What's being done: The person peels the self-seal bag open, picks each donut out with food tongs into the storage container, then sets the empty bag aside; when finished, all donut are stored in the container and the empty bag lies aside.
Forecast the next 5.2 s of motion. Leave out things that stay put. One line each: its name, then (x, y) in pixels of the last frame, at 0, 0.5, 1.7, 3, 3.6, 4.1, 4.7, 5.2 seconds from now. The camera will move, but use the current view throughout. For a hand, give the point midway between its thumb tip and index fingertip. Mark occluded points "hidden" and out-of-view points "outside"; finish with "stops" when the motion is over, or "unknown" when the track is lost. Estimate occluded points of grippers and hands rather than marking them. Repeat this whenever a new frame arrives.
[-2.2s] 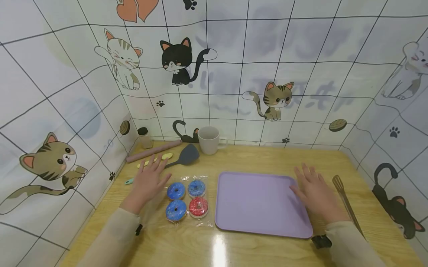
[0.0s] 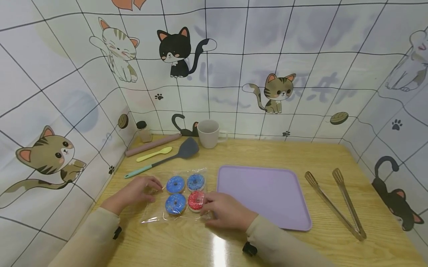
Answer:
right hand: (206, 221) (208, 216) (218, 214) (208, 201) (205, 204) (208, 201) (216, 200) (216, 194)

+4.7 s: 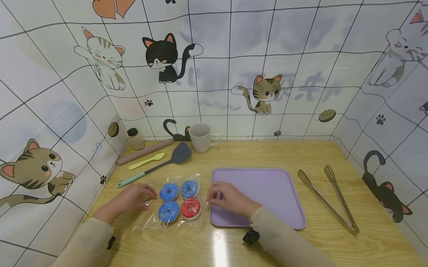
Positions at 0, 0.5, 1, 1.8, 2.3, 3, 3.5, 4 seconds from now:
left hand: (155, 203) (155, 203) (156, 203) (155, 203) (156, 203) (156, 203) (158, 203) (164, 194)
right hand: (210, 203) (209, 197) (200, 191) (203, 189) (207, 189) (218, 192) (221, 187) (213, 198)

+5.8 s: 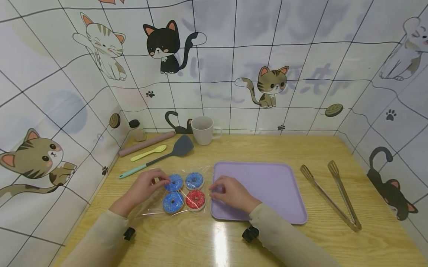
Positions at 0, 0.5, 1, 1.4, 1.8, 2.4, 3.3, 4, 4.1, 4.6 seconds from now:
metal food tongs: (334, 196) (334, 196) (334, 196) (334, 196) (334, 196) (334, 196) (335, 196) (336, 196) (335, 195) (333, 184)
right hand: (212, 193) (205, 192) (207, 188) (205, 186) (215, 184) (264, 184) (330, 190) (340, 191) (340, 191) (336, 186)

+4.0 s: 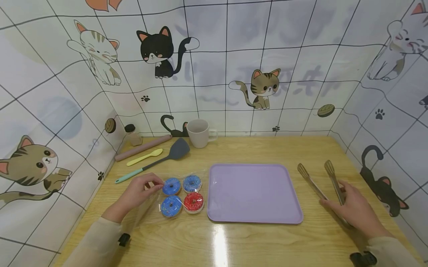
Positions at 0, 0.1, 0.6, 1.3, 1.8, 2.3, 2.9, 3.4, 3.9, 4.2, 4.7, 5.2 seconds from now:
metal food tongs: (330, 194) (329, 194) (326, 183) (275, 184) (249, 189) (231, 191) (228, 186) (225, 186) (226, 186) (232, 185) (245, 188) (268, 187)
blue donut with dark sprinkles: (192, 183) (192, 183) (192, 183) (192, 183) (192, 183) (192, 183) (192, 183) (190, 183) (191, 183) (197, 182) (209, 184) (232, 178)
right hand: (333, 190) (334, 190) (330, 185) (279, 187) (253, 191) (237, 192) (232, 187) (228, 187) (230, 187) (237, 186) (251, 189) (275, 189)

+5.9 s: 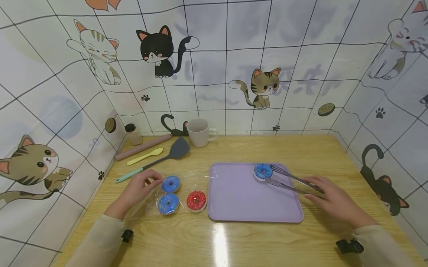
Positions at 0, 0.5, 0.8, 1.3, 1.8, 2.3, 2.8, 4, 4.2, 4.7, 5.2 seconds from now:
metal food tongs: (300, 185) (302, 186) (302, 185) (271, 189) (244, 187) (236, 192) (232, 195) (236, 189) (242, 189) (259, 184) (268, 179)
red sprinkled donut: (197, 200) (197, 200) (197, 200) (197, 200) (197, 200) (197, 200) (195, 203) (201, 192) (207, 189) (223, 180) (234, 173)
right hand: (305, 188) (308, 189) (308, 189) (279, 191) (251, 189) (242, 192) (237, 195) (242, 191) (248, 190) (265, 186) (273, 182)

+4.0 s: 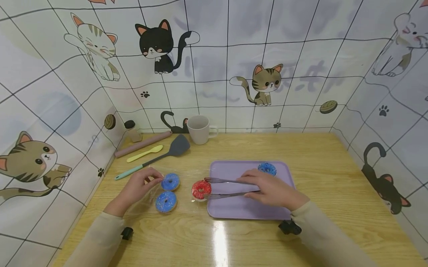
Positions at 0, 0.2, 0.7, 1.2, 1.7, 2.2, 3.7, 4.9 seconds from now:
metal food tongs: (237, 188) (243, 187) (259, 182) (269, 178) (269, 179) (265, 180) (210, 194) (204, 197)
red sprinkled donut: (201, 190) (207, 187) (223, 178) (234, 171) stops
right hand: (243, 189) (248, 188) (265, 185) (274, 180) (273, 181) (269, 183) (213, 195) (205, 197)

